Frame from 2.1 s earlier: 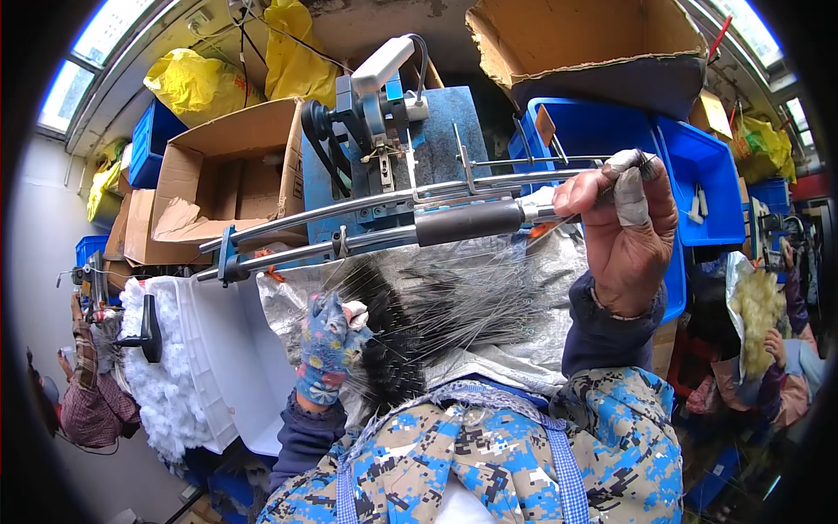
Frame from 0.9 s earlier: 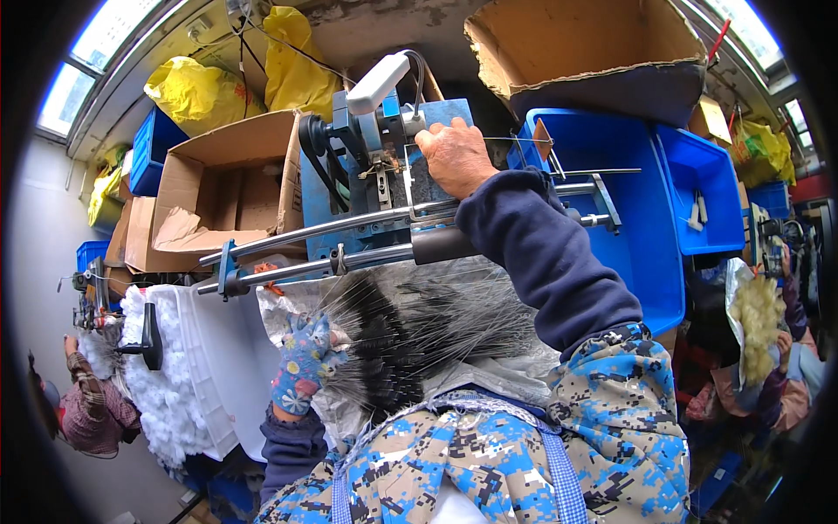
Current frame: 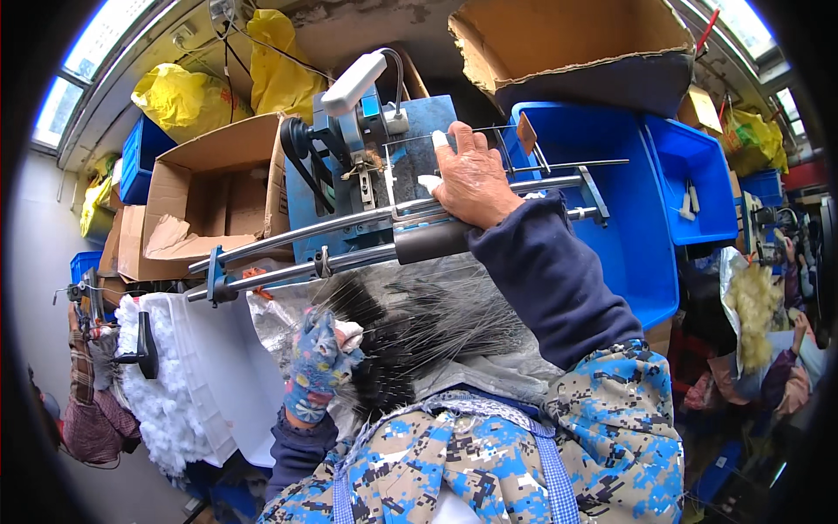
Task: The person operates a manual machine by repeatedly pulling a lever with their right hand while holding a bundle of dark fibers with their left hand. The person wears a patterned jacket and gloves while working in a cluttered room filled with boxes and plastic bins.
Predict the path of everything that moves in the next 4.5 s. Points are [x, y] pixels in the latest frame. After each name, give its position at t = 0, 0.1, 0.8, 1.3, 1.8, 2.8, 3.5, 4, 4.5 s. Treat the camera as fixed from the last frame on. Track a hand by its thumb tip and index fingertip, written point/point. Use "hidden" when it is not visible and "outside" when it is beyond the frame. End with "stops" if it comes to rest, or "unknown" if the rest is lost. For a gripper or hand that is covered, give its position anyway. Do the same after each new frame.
sliding metal carriage with black cylindrical grip: [441, 240] [439, 241] [441, 240] [441, 240] [441, 240] [441, 240] [439, 240] [380, 250] [438, 237]
thin wire brush with black bristles: [478, 130] [476, 130] [441, 135] hidden hidden hidden hidden hidden hidden
thin wire brush with black bristles: hidden hidden hidden [259, 307] [425, 146] [477, 134] [478, 130] [430, 136] [455, 134]
left hand: [351, 344]/[353, 330] [361, 342]/[360, 327] [332, 336]/[329, 322] [288, 330]/[285, 316] [314, 307]/[309, 294] [343, 335]/[340, 312] [348, 339]/[345, 317] [354, 344]/[347, 321] [347, 324]/[346, 306]
right hand: [432, 183]/[444, 143] [422, 185]/[438, 143] [453, 161]/[457, 138] [478, 275]/[469, 257] [440, 156]/[426, 144] [413, 147]/[409, 146] [428, 181]/[442, 143] [366, 194]/[384, 155] [472, 144]/[469, 135]

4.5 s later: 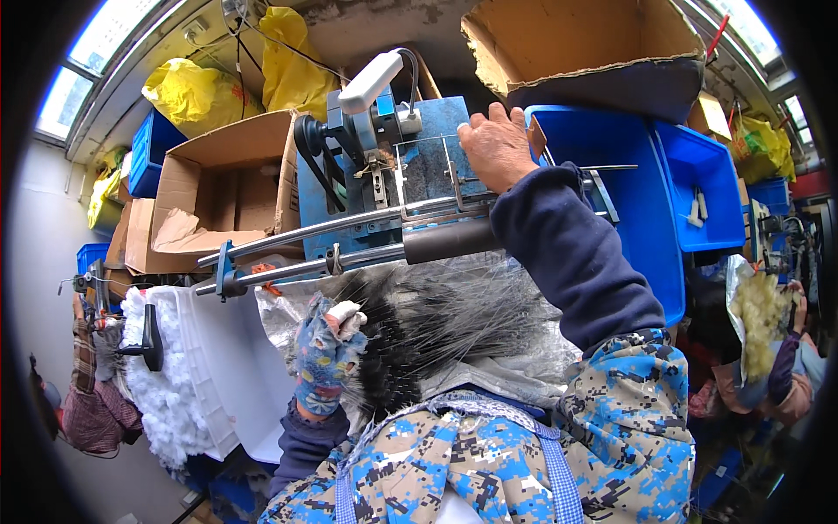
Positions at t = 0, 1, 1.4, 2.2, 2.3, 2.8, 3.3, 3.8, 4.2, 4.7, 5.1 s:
sliding metal carriage with black cylindrical grip: [454, 240] [454, 240] [454, 240] [454, 240] [454, 240] [454, 240] [454, 240] [444, 240] [377, 255] [444, 242] [444, 242]
thin wire brush with black bristles: hidden [483, 132] [475, 134] [473, 136] [473, 135] [472, 135] [474, 132] [480, 131] [427, 139] [453, 135] hidden
left hand: [350, 327]/[348, 309] [335, 331]/[320, 298] [336, 325]/[332, 311] [337, 332]/[338, 317] [336, 331]/[338, 315] [345, 334]/[343, 318] [352, 335]/[351, 319] [362, 322]/[366, 315] [354, 338]/[356, 324] [353, 328]/[357, 319] [337, 333]/[332, 319]
right hand: [471, 146]/[468, 137] [420, 149]/[416, 145] [408, 154]/[406, 152] [409, 154]/[411, 150] [410, 154]/[412, 150] [412, 155]/[408, 151] [409, 151]/[409, 149] [435, 189]/[446, 151] [369, 199]/[387, 154] [464, 144]/[465, 120] [501, 231]/[484, 221]

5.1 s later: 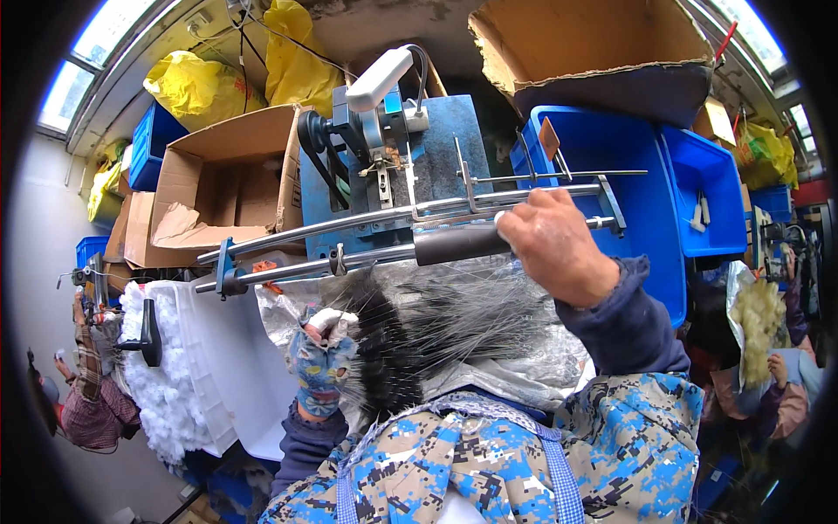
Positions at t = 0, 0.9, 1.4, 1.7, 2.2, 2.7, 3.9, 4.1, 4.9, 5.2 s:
sliding metal carriage with black cylindrical grip: [466, 242] [466, 242] [466, 242] [466, 242] [466, 242] [461, 242] [392, 253] [407, 249] [454, 243] [454, 243]
thin wire brush with black bristles: [327, 310] [497, 132] [496, 133] [492, 133] [487, 135] [482, 132] [447, 136] [451, 137] hidden hidden
thin wire brush with black bristles: hidden hidden hidden hidden hidden hidden hidden hidden [342, 298] [523, 197]
left hand: [344, 328]/[340, 314] [352, 333]/[349, 313] [364, 328]/[365, 316] [365, 329]/[368, 316] [370, 329]/[372, 316] [369, 329]/[373, 322] [372, 331]/[375, 322] [367, 330]/[369, 320] [346, 324]/[341, 312] [372, 342]/[368, 322]
right hand: [517, 234]/[501, 223] [432, 148]/[428, 145] [432, 151]/[430, 146] [428, 150]/[424, 148] [452, 177]/[469, 136] [450, 171]/[460, 121] [384, 195]/[405, 147] [401, 193]/[419, 144] [480, 272]/[462, 250] [486, 228]/[458, 227]

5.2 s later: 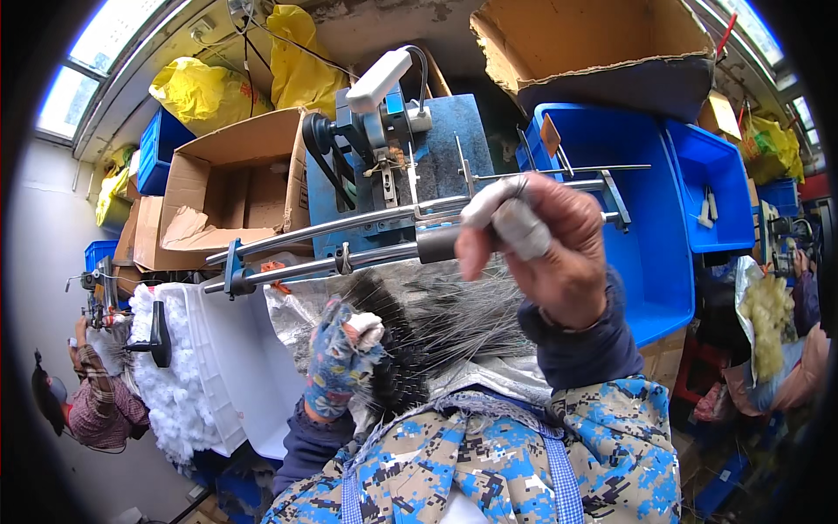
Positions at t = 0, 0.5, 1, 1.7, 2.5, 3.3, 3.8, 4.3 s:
sliding metal carriage with black cylindrical grip: [450, 242] [450, 242] [450, 242] [462, 240] [399, 249] [465, 238] stops
thin wire brush with black bristles: [520, 191] [492, 129] [494, 130] [487, 131] [450, 135] [480, 147] hidden hidden
thin wire brush with black bristles: hidden hidden hidden hidden hidden hidden [372, 342] [415, 314]
left hand: [378, 341]/[374, 321] [357, 340]/[356, 319] [370, 341]/[365, 316] [362, 339]/[365, 328] [374, 335]/[374, 324] [378, 342]/[374, 325] [391, 354]/[385, 333] [389, 350]/[385, 332]
right hand: [484, 224]/[457, 223] [432, 149]/[429, 147] [431, 148]/[429, 146] [459, 183]/[470, 143] [399, 194]/[416, 146] [516, 163]/[513, 164] [415, 358]/[390, 345] [418, 320]/[408, 315]

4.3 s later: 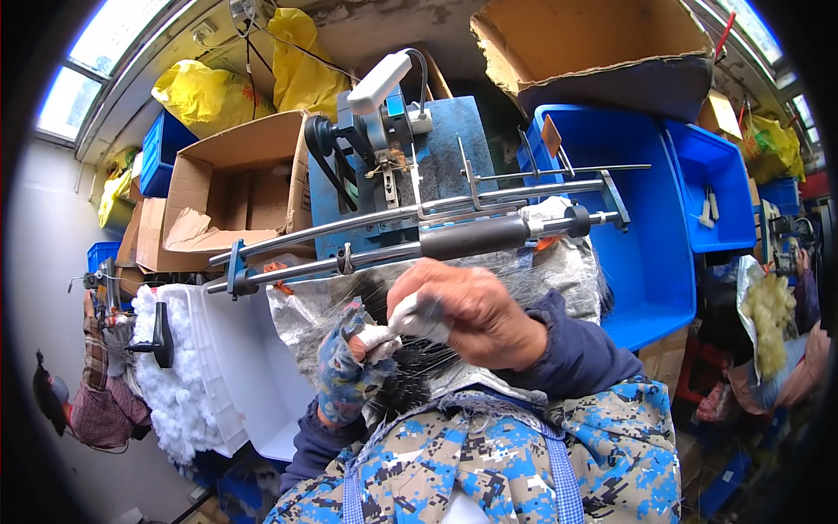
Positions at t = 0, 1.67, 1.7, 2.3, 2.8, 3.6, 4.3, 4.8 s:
thin wire brush with black bristles: [416, 312] [501, 133] stops
left hand: [391, 349]/[387, 331] [397, 333]/[402, 322] [398, 333]/[402, 322] [399, 332]/[404, 322] [403, 332]/[407, 322] [402, 336]/[405, 321] [442, 295]/[427, 246] [435, 295]/[432, 248]
right hand: [419, 318]/[409, 312] [445, 149]/[443, 144] [444, 149]/[442, 146] [448, 149]/[445, 145] [445, 148]/[443, 146] stops

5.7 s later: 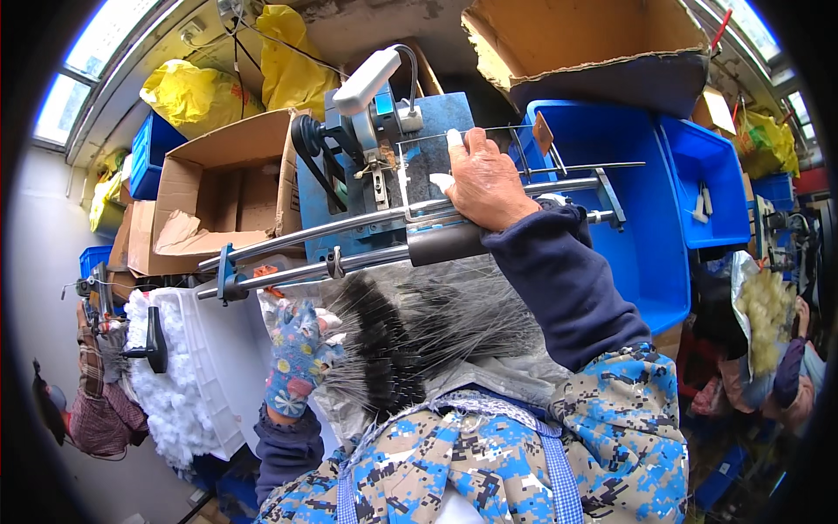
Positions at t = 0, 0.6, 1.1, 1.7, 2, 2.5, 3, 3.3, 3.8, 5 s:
sliding metal carriage with black cylindrical grip: [453, 242] [422, 249] [451, 241] [451, 241] [451, 241] [451, 241] [451, 241] [451, 241] [410, 250] [465, 240]
thin wire brush with black bristles: [486, 128] [458, 132] [468, 137] hidden hidden hidden hidden hidden hidden hidden
thin wire brush with black bristles: hidden hidden hidden [390, 298] [445, 158] [489, 132] [487, 132] [503, 129] [459, 132] hidden
left hand: [330, 345]/[334, 322] [351, 357]/[350, 334] [339, 345]/[333, 325] [381, 332]/[381, 317] [367, 329]/[364, 316] [364, 323]/[366, 319] [373, 326]/[375, 320] [371, 330]/[372, 323] [376, 328]/[378, 322] [406, 355]/[407, 327]
right hand: [440, 180]/[457, 140] [419, 188]/[432, 153] [505, 152]/[497, 152] [415, 288]/[401, 283] [457, 168]/[443, 161] [424, 149]/[421, 147] [421, 147]/[415, 145] [434, 158]/[438, 131] [397, 187]/[417, 144] [429, 301]/[411, 293]

